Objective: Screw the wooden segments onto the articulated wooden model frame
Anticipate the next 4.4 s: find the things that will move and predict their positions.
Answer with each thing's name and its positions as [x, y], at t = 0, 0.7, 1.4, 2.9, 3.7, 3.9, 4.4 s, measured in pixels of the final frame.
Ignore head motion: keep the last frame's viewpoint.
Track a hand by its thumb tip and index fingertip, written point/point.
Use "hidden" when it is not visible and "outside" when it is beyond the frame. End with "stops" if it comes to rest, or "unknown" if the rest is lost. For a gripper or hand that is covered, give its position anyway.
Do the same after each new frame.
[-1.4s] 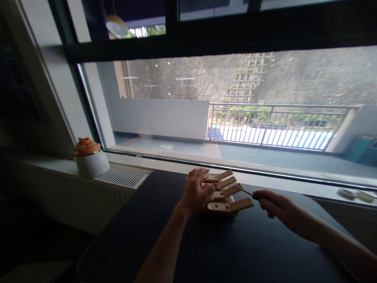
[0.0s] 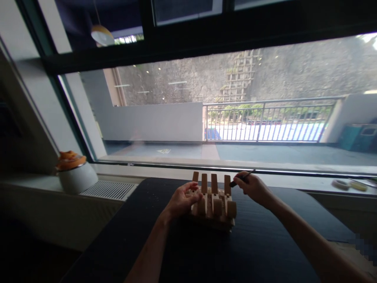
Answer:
black-handled screwdriver: [241, 179] [238, 180] [233, 172] [238, 177] [223, 202] [222, 203] [226, 208]
left hand: [202, 195]/[200, 185] [197, 192]/[201, 189] [188, 182]/[188, 180] [203, 194]/[206, 198] [209, 224]/[214, 220] [209, 224]/[214, 222] [209, 225]/[211, 216]
right hand: [235, 178]/[235, 182] [232, 179]/[233, 183] [226, 172]/[227, 176] [240, 181]/[231, 175] [227, 199]/[224, 197] [227, 200]/[223, 200] [229, 209]/[227, 212]

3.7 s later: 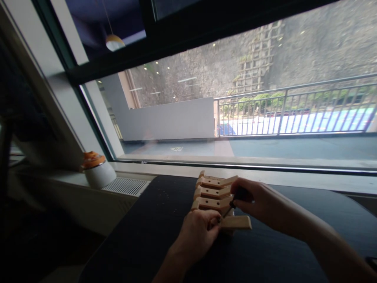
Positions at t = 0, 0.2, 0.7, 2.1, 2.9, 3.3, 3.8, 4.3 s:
black-handled screwdriver: [233, 204] [232, 205] [236, 211] [230, 186] [239, 220] [245, 238] [227, 244] [228, 244]
left hand: [218, 226]/[224, 222] [219, 226]/[224, 225] [218, 227]/[221, 218] [220, 226]/[217, 224] [222, 226]/[220, 212] [221, 228]/[221, 215] [220, 228]/[222, 215] [221, 226]/[222, 220]
right hand: [237, 200]/[234, 198] [237, 202]/[232, 202] [240, 212]/[238, 215] [223, 188]/[223, 194] [242, 224]/[239, 227] [244, 236]/[243, 238] [239, 263]/[224, 258] [237, 257]/[219, 249]

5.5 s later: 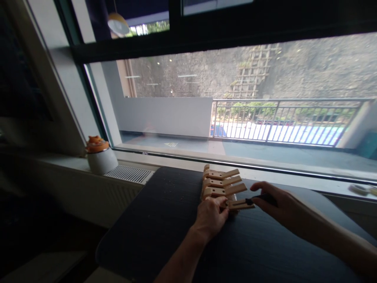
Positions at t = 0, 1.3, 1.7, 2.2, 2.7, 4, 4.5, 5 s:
black-handled screwdriver: [251, 201] [230, 215] [228, 215] [250, 199] [236, 187] [233, 185] stops
left hand: [229, 209]/[228, 199] [226, 210]/[229, 205] [225, 210]/[229, 209] [231, 208]/[227, 197] [230, 207]/[228, 201] stops
right hand: [253, 196]/[249, 192] [231, 220]/[231, 226] [230, 220]/[230, 226] [252, 193]/[251, 191] [236, 179]/[235, 182] [232, 178]/[226, 171] [234, 176]/[225, 170] [232, 177]/[222, 172]

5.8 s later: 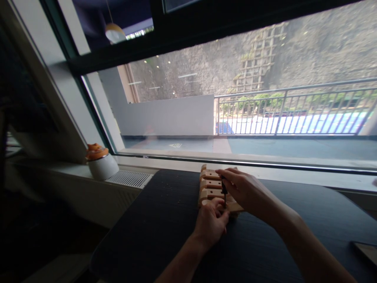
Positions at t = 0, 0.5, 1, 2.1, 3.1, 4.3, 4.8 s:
right hand: [225, 179]/[214, 174] [224, 180]/[214, 173] [222, 180]/[214, 175] [225, 181]/[216, 177] [227, 182]/[217, 179] stops

